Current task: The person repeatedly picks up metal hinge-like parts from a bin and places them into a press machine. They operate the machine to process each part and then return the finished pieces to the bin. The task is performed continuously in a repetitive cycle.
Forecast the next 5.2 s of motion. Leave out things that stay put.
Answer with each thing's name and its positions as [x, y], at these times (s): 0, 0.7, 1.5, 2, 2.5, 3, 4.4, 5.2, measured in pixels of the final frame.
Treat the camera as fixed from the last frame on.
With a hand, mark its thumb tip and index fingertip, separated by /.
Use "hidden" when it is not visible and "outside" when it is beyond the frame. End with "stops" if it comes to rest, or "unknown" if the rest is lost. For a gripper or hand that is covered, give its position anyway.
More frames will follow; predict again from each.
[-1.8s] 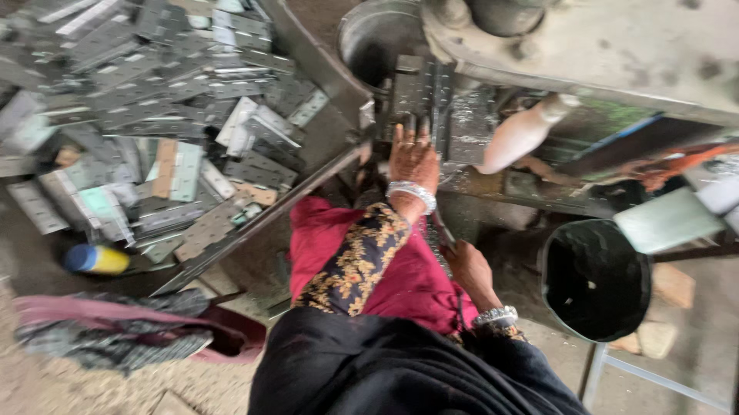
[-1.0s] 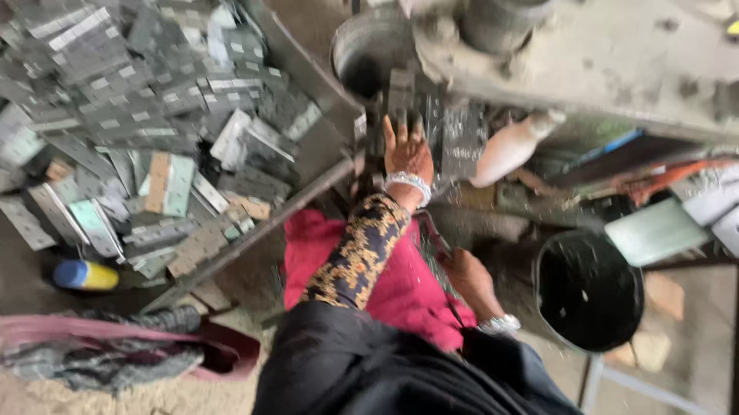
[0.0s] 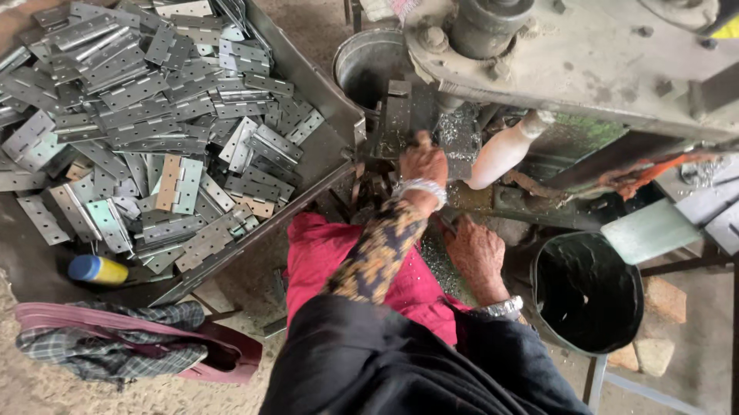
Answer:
bent metal lever handle: [441, 224] [440, 237] [437, 244] [444, 234] [442, 232] stops
steel hinge: [425, 129] [419, 144] [420, 128] [422, 122] [425, 118] [425, 118] hidden hidden
steel hinge: [305, 127] [305, 127] [305, 127] [305, 127] [305, 127] [305, 130] [422, 119] [421, 116]
left hand: [430, 153]/[425, 142] [427, 169]/[417, 150] [423, 164]/[421, 161] [425, 155]/[421, 138] [342, 173]/[334, 157] [308, 135]/[292, 128] [426, 159]/[418, 139] [424, 151]/[419, 146]
right hand: [442, 232]/[461, 230] [436, 254]/[455, 253] [441, 254]/[445, 265] [441, 254]/[451, 259] [457, 238]/[469, 221] [459, 227]/[475, 212] [439, 249]/[448, 249] [440, 249]/[453, 253]

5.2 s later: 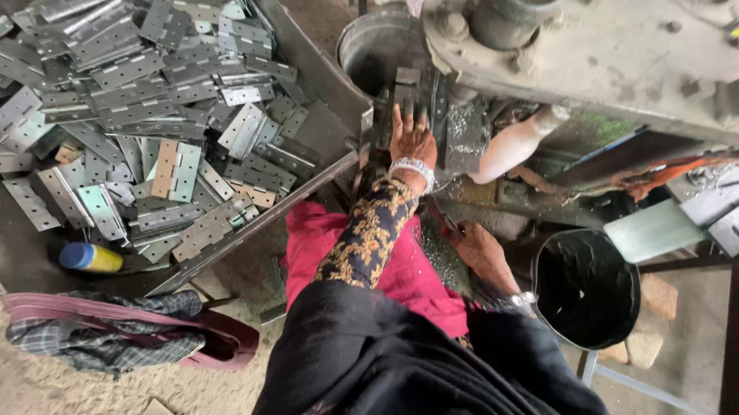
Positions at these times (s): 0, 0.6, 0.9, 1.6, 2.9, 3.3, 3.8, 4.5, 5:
bent metal lever handle: [443, 218] [433, 229] [435, 232] [445, 223] [446, 225] [446, 225] [442, 221] [432, 226] [440, 215]
steel hinge: hidden hidden hidden hidden hidden hidden hidden [380, 154] [429, 110]
left hand: [429, 141]/[424, 135] [432, 132]/[427, 121] [426, 127]/[424, 111] [447, 142]/[446, 133] [430, 148]/[424, 143] [426, 145]/[423, 128] [345, 158]/[347, 154] [372, 149]/[375, 131] [436, 164]/[419, 148]
right hand: [441, 241]/[453, 245] [441, 243]/[454, 250] [438, 243]/[447, 245] [450, 229]/[458, 222] [440, 243]/[454, 249] [444, 244]/[457, 246] [440, 247]/[452, 251] [434, 247]/[448, 253] [438, 228]/[461, 227]

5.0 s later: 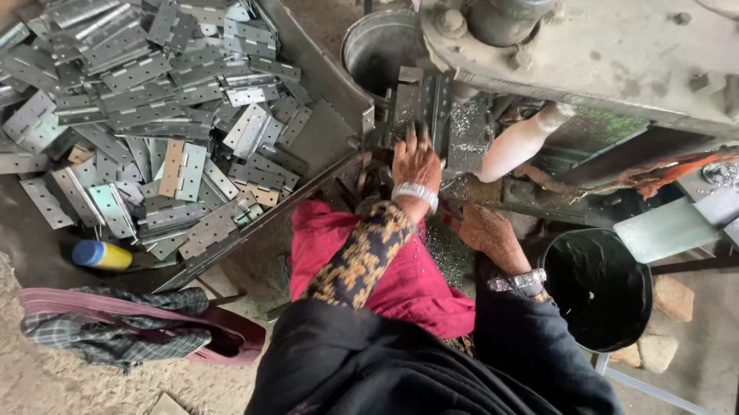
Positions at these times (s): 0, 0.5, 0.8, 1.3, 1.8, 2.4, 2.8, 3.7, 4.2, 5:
bent metal lever handle: [446, 214] [447, 227] [447, 228] [444, 222] [446, 218] [447, 219] [444, 231] [447, 229] [441, 228] [440, 228]
steel hinge: hidden hidden hidden hidden [430, 166] [433, 148] [433, 133] [438, 108] [439, 102] [439, 102]
left hand: [441, 163]/[425, 147] [436, 149]/[431, 136] [432, 151]/[429, 142] [436, 133]/[433, 117] [426, 175]/[431, 168] [436, 170]/[428, 164] [437, 155]/[428, 147] [435, 137]/[429, 129] [276, 137]/[256, 120] [270, 108]/[261, 106]
right hand: [443, 227]/[467, 226] [448, 241]/[462, 245] [444, 245]/[460, 250] [449, 245]/[460, 247] [445, 232]/[463, 229] [447, 233]/[467, 236] [455, 246]/[460, 235] [445, 242]/[460, 245] [443, 247]/[458, 250] [436, 249]/[452, 252]

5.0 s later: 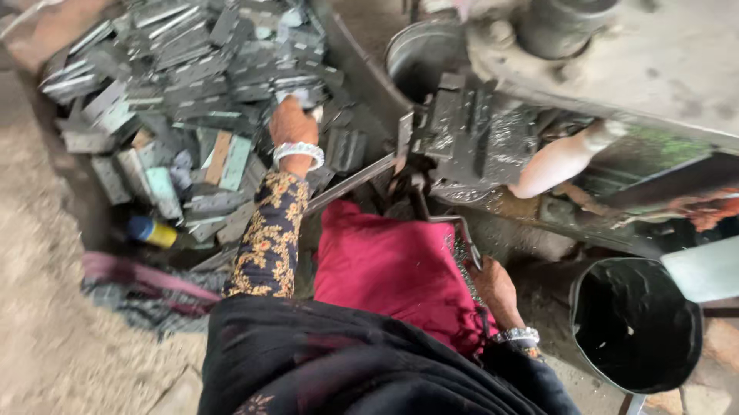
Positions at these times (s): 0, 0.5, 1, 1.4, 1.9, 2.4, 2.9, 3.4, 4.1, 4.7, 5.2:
steel hinge: [307, 108] [338, 133] [471, 129] [473, 116] [477, 114] [475, 111] [476, 108] [474, 122] hidden hidden hidden
steel hinge: hidden hidden hidden hidden hidden hidden hidden hidden [460, 177] [467, 163] [470, 144]
left hand: [313, 109]/[304, 106] [330, 127]/[325, 122] [482, 177]/[475, 162] [471, 172]/[464, 169] [465, 174]/[460, 166] [469, 164]/[464, 156] [469, 159]/[471, 143] [472, 150]/[470, 130] [461, 188]/[466, 172] [473, 181]/[462, 172] [470, 168]/[467, 165]
right hand: [463, 261]/[480, 266] [471, 257]/[486, 260] [468, 257]/[484, 259] [472, 239]/[496, 239] [470, 257]/[486, 261] [473, 256]/[486, 261] [476, 258]/[486, 262] [475, 260]/[487, 264] [474, 244]/[484, 248] [476, 247]/[498, 246] [472, 257]/[484, 263]

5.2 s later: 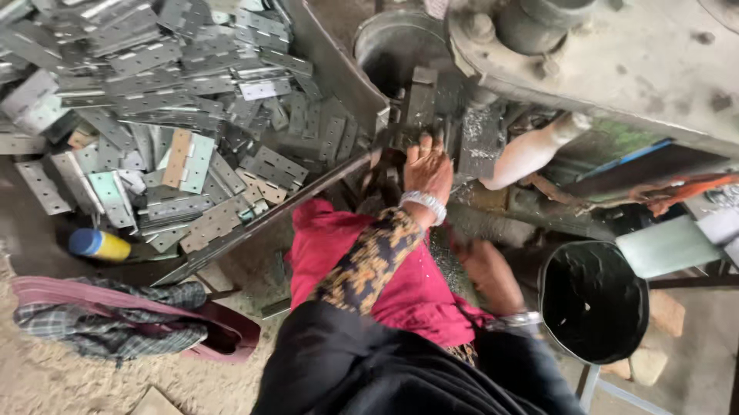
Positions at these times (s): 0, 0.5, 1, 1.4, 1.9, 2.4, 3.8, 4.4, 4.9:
steel hinge: [442, 138] [445, 123] [449, 107] [449, 107] [449, 107] hidden hidden hidden hidden
steel hinge: hidden hidden hidden hidden [336, 134] [445, 138] [445, 109] [443, 115] hidden
left hand: [442, 162]/[438, 159] [443, 146]/[438, 145] [447, 138]/[442, 131] [334, 141]/[324, 131] [332, 141]/[330, 125] [435, 154]/[440, 141] [441, 153]/[438, 142] [440, 141]/[437, 134] [436, 164]/[432, 139]
right hand: [446, 250]/[457, 254] [444, 255]/[450, 253] [447, 254]/[454, 256] [453, 242]/[470, 245] [448, 243]/[465, 243] [444, 243]/[463, 248] [447, 249]/[461, 252] [444, 251]/[457, 256] [444, 246]/[456, 242]

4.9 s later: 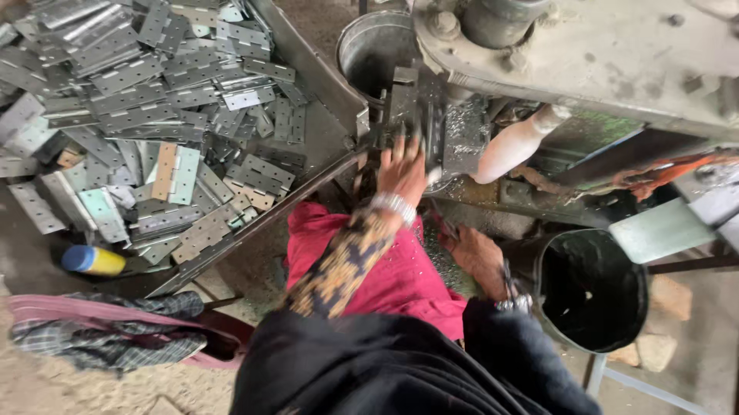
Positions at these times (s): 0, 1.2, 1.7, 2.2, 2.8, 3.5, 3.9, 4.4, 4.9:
steel hinge: [425, 168] [441, 175] [432, 157] [426, 144] [429, 125] [430, 113] [430, 107] stops
left hand: [425, 161]/[420, 137] [439, 191]/[446, 162] [437, 170]/[431, 152] [430, 158]/[423, 153] [430, 154]/[426, 151] [431, 147]/[424, 127] [430, 135]/[423, 119] [325, 144]/[309, 130] [307, 129]/[284, 122]
right hand: [440, 242]/[452, 237] [444, 200]/[434, 193] [447, 238]/[461, 223] [442, 246]/[455, 254] [446, 246]/[457, 250] [440, 245]/[455, 250] [439, 247]/[454, 252] [469, 214]/[483, 197] [462, 212]/[471, 205]

